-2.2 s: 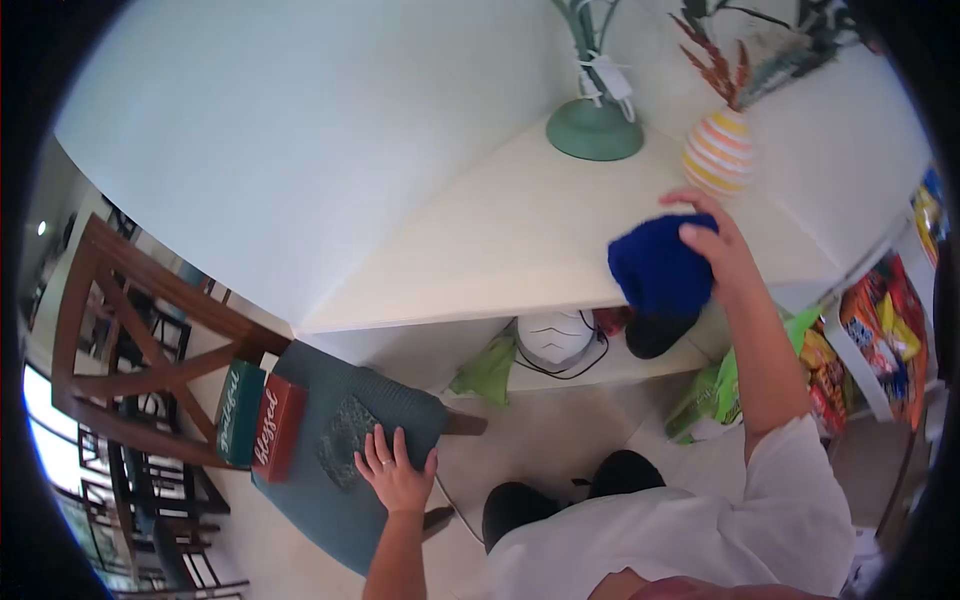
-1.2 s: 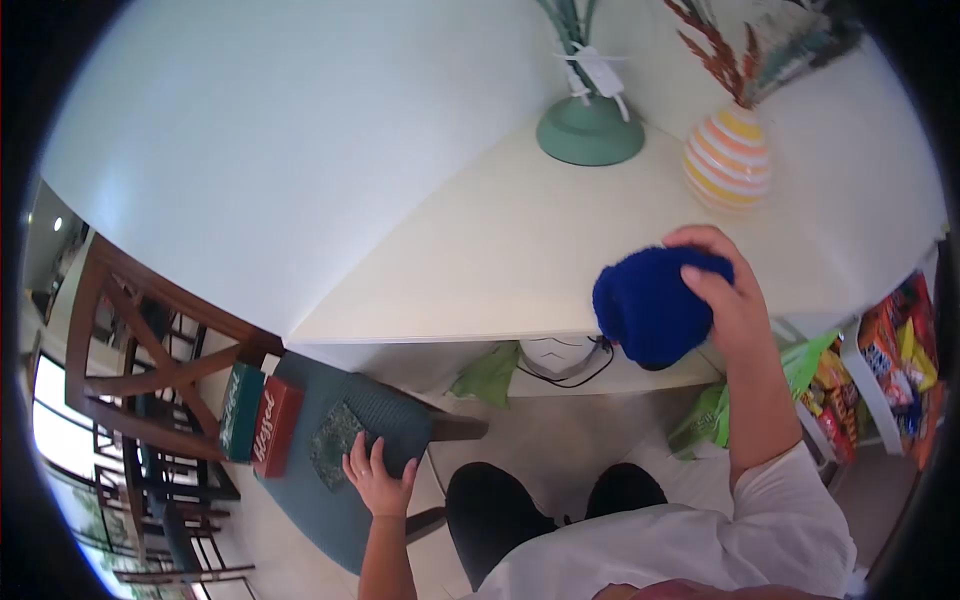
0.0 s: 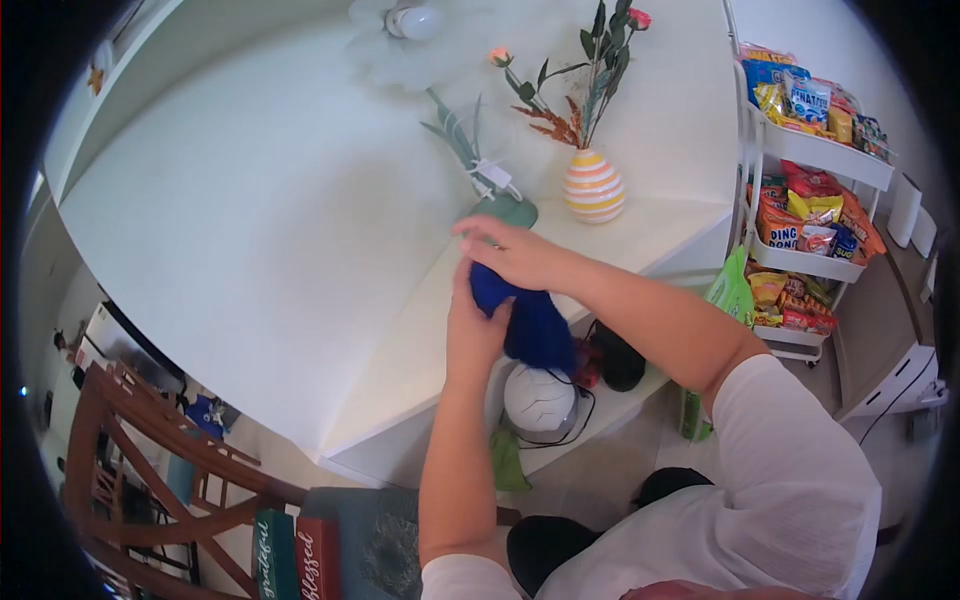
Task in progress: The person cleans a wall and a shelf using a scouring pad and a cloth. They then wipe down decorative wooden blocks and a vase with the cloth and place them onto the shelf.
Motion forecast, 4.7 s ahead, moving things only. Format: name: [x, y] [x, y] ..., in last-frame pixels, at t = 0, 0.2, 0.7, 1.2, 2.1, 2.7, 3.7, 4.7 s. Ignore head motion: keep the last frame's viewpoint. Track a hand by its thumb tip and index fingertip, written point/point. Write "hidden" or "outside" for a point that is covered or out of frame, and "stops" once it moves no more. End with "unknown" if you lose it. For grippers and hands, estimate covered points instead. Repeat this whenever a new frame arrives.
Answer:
blue cloth: [525, 318] [524, 321] [524, 319] [522, 315] [494, 320] [491, 324] [486, 328] [540, 246]
red "blessed" wooden block: [317, 559] [317, 559] [317, 559] [317, 559] [317, 559] [317, 559] [314, 563] [425, 339]
green "grateful" wooden block: [274, 555] [274, 555] [274, 555] [274, 555] [274, 555] [276, 549] [368, 565] [368, 565]
left hand: [513, 300]/[470, 260] [500, 300]/[480, 272] [500, 303]/[480, 275] [500, 294]/[473, 274] [563, 572]/[550, 544] [289, 561]/[245, 541] [327, 593]/[280, 586] [409, 401]/[350, 361]
right hand: [467, 251]/[465, 223] [569, 168]/[601, 124] [581, 193]/[610, 144] [569, 207]/[595, 152] [508, 313]/[484, 287] [502, 315]/[478, 291] [501, 317]/[475, 295] [556, 199]/[544, 191]

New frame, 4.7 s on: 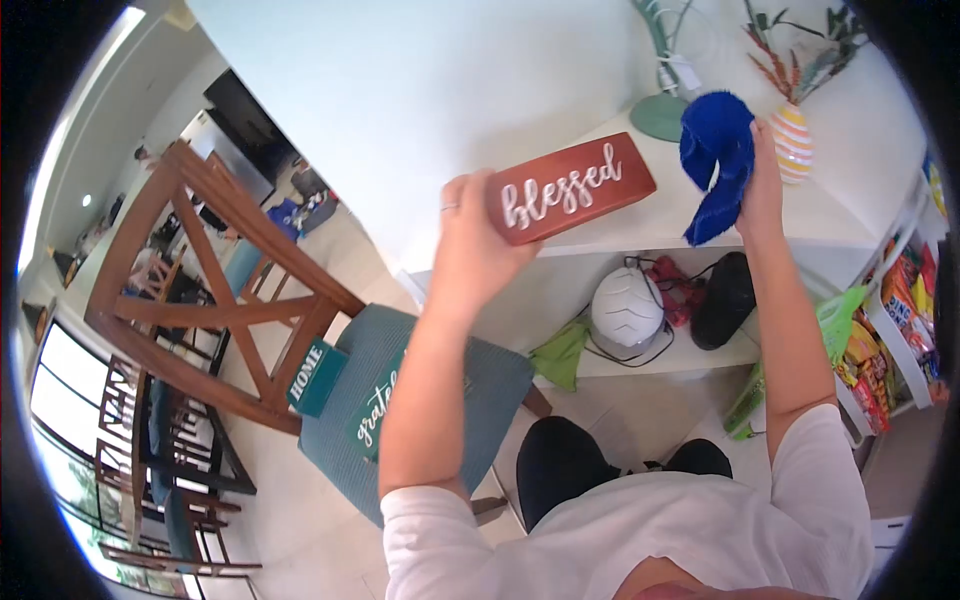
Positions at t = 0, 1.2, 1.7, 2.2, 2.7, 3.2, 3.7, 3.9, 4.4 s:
blue cloth: [720, 156] [565, 171] [709, 151] [679, 144] [578, 168] [688, 152] [695, 171] [645, 109] [669, 137]
red "blessed" wooden block: [570, 189] [638, 176] [631, 181] [620, 175] [640, 148] [619, 168] stops
left hand: [533, 240]/[488, 174] [598, 213]/[537, 153] [588, 171]/[560, 160] [606, 209]/[572, 160] [599, 194]/[585, 167] [610, 193]/[570, 168] [607, 203]/[544, 140] [608, 208]/[557, 148] [609, 208]/[555, 152]
right hand: [754, 121]/[742, 109] [574, 191]/[555, 181] [714, 120]/[704, 98] [674, 98]/[668, 85] [584, 185]/[569, 168] [694, 111]/[686, 112] [694, 119]/[691, 111] [652, 118]/[647, 93] [675, 126]/[669, 115]

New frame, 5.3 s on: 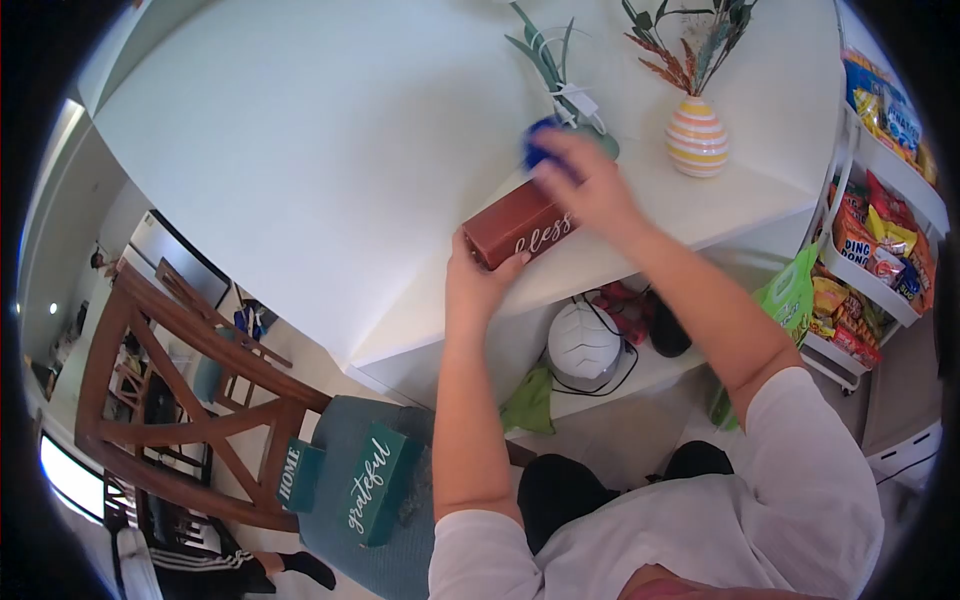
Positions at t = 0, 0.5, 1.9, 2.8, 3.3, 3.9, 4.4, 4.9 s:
blue cloth: [540, 147] [568, 211] [696, 211] [699, 209] [697, 212] [695, 217] [497, 230] [636, 220]
red "blessed" wooden block: [523, 225] [521, 225] [586, 165] [578, 162] stops
green "grateful" wooden block: [381, 483] [381, 483] [381, 483] [381, 483] [347, 437] [587, 215] [603, 207] [562, 236]
left hand: [521, 251]/[485, 228] [526, 254]/[484, 233] [545, 174]/[509, 154] [306, 491]/[287, 477] [353, 492]/[291, 444] [564, 273]/[558, 201] [532, 270]/[498, 221] [533, 273]/[486, 228]
right hand: [540, 171]/[539, 144] [554, 170]/[555, 158] [699, 159]/[685, 164] [703, 159]/[690, 164] [703, 163]/[691, 160] [701, 168]/[690, 170] [513, 245]/[512, 223] [632, 173]/[630, 161]

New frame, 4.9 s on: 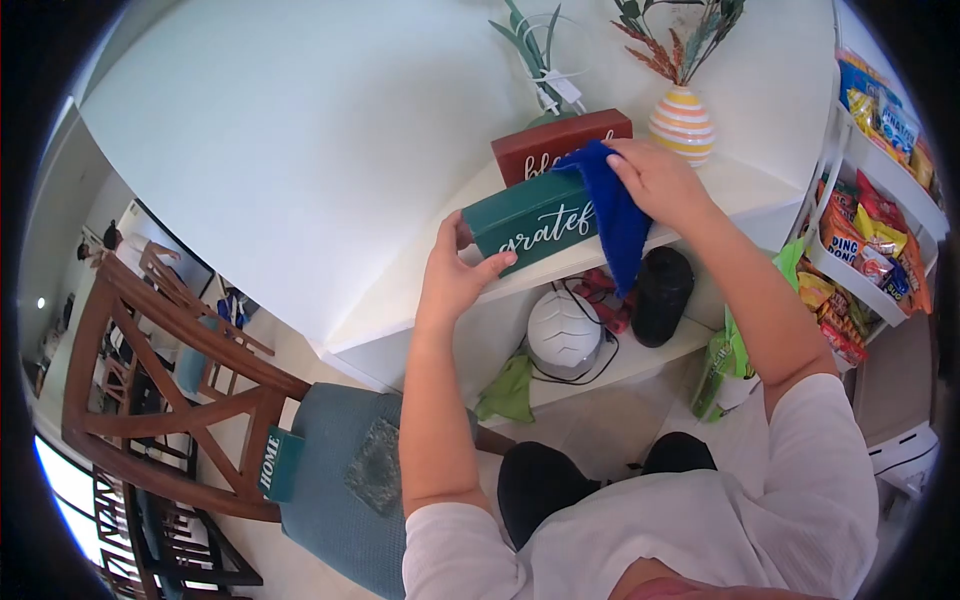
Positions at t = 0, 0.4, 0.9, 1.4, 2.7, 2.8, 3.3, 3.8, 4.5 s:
blue cloth: [615, 207] [602, 131] [458, 266] [516, 153] [598, 115] [506, 154] [580, 150] [621, 188] [505, 204]
green "grateful" wooden block: [540, 222] [542, 207] [550, 197] [523, 214] [535, 207] [507, 218] [536, 206] [531, 205] [566, 173]
left hand: [509, 259]/[463, 213] [504, 251]/[452, 198] [502, 267]/[461, 209] [516, 261]/[457, 209] [512, 254]/[475, 214] [516, 254]/[481, 223] [519, 252]/[482, 224] [515, 261]/[447, 196] [507, 259]/[467, 208]
right hand: [612, 159]/[611, 148] [617, 125]/[617, 105] [477, 261]/[460, 232] [519, 166]/[509, 134] [588, 133]/[591, 116] [504, 201]/[500, 179] [599, 145]/[603, 143] [598, 144]/[613, 145] [502, 231]/[505, 210]

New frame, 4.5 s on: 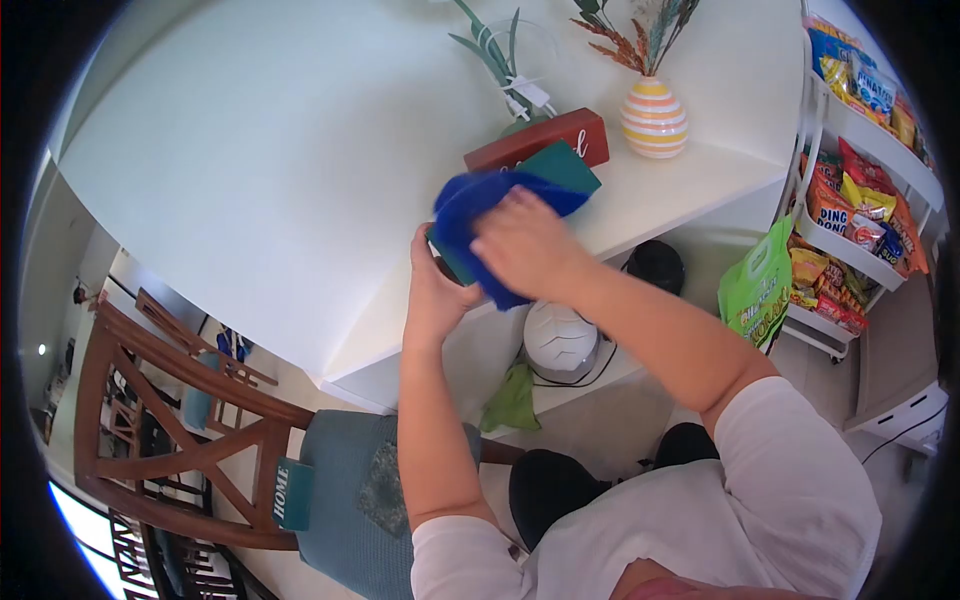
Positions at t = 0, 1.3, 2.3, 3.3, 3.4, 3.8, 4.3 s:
blue cloth: [480, 219] [629, 197] [629, 197] [629, 197] [629, 197] [629, 197] [446, 213]
green "grateful" wooden block: [540, 180] [506, 86] [521, 113] stops
left hand: [489, 273]/[444, 226] [460, 134]/[445, 129] [480, 156]/[458, 145] [460, 149]/[444, 143] [407, 165]/[403, 158] [414, 215]/[413, 205] [367, 272]/[367, 259]
right hand: [480, 246]/[481, 224] [564, 90]/[577, 52] [573, 112]/[594, 83] [575, 110]/[598, 76] [576, 106]/[601, 72] [604, 114]/[608, 80] [468, 216]/[446, 200]

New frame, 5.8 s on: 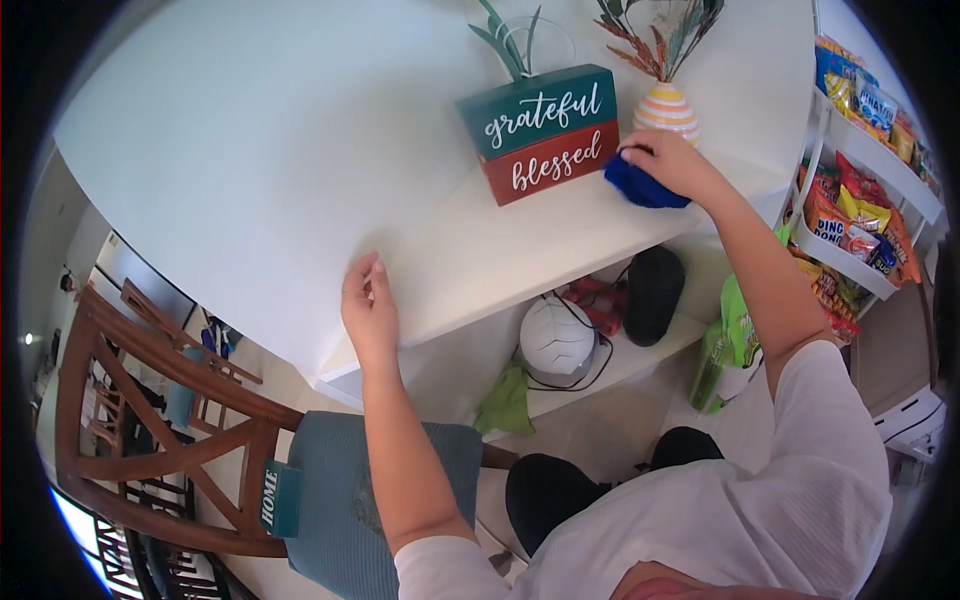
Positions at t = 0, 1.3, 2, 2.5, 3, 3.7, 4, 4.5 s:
blue cloth: [642, 180] [523, 232] [523, 232] [523, 232] [523, 232] [523, 232] [558, 214] [491, 315]
left hand: [376, 263]/[372, 255] [497, 187]/[446, 153] [500, 179]/[469, 152] [500, 180]/[468, 155] [503, 179]/[471, 151] [495, 178]/[452, 166] [578, 237]/[546, 200] [493, 369]/[494, 333]
right hand: [628, 156]/[622, 150] [647, 142]/[685, 86] unknown

